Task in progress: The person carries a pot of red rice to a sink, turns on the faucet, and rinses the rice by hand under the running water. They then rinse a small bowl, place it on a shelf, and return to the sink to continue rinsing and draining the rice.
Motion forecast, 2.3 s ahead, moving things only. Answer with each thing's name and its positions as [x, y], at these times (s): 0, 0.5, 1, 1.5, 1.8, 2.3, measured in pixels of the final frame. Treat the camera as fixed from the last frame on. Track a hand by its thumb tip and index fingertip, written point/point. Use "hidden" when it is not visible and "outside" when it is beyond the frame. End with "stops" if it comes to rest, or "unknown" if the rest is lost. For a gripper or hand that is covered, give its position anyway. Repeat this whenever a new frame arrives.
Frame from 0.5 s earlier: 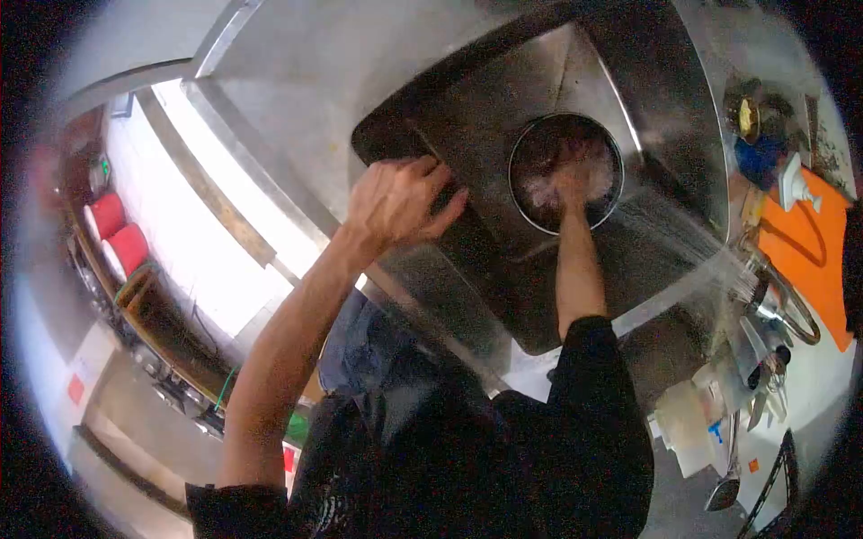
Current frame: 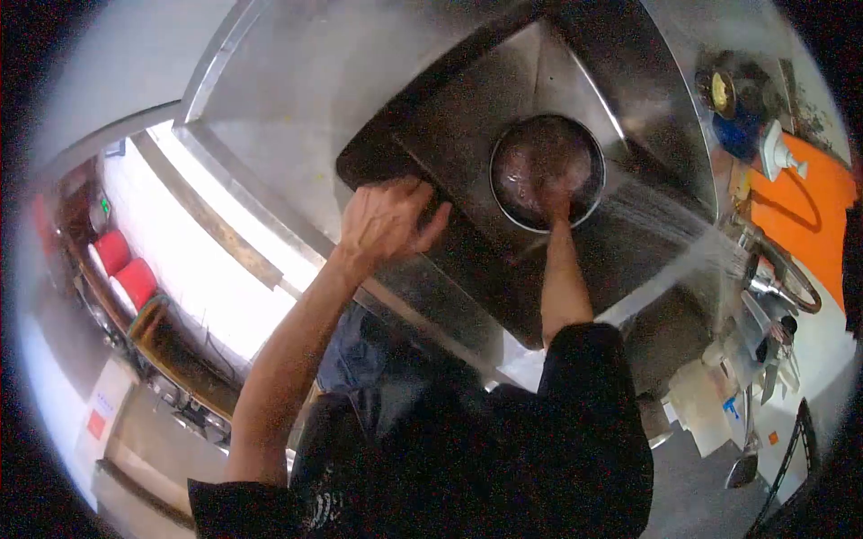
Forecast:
right hand: [535, 183]/[553, 168] [519, 148]/[540, 135] [528, 164]/[545, 150] [532, 153]/[549, 142] [543, 168]/[557, 156] [617, 197]/[618, 192]

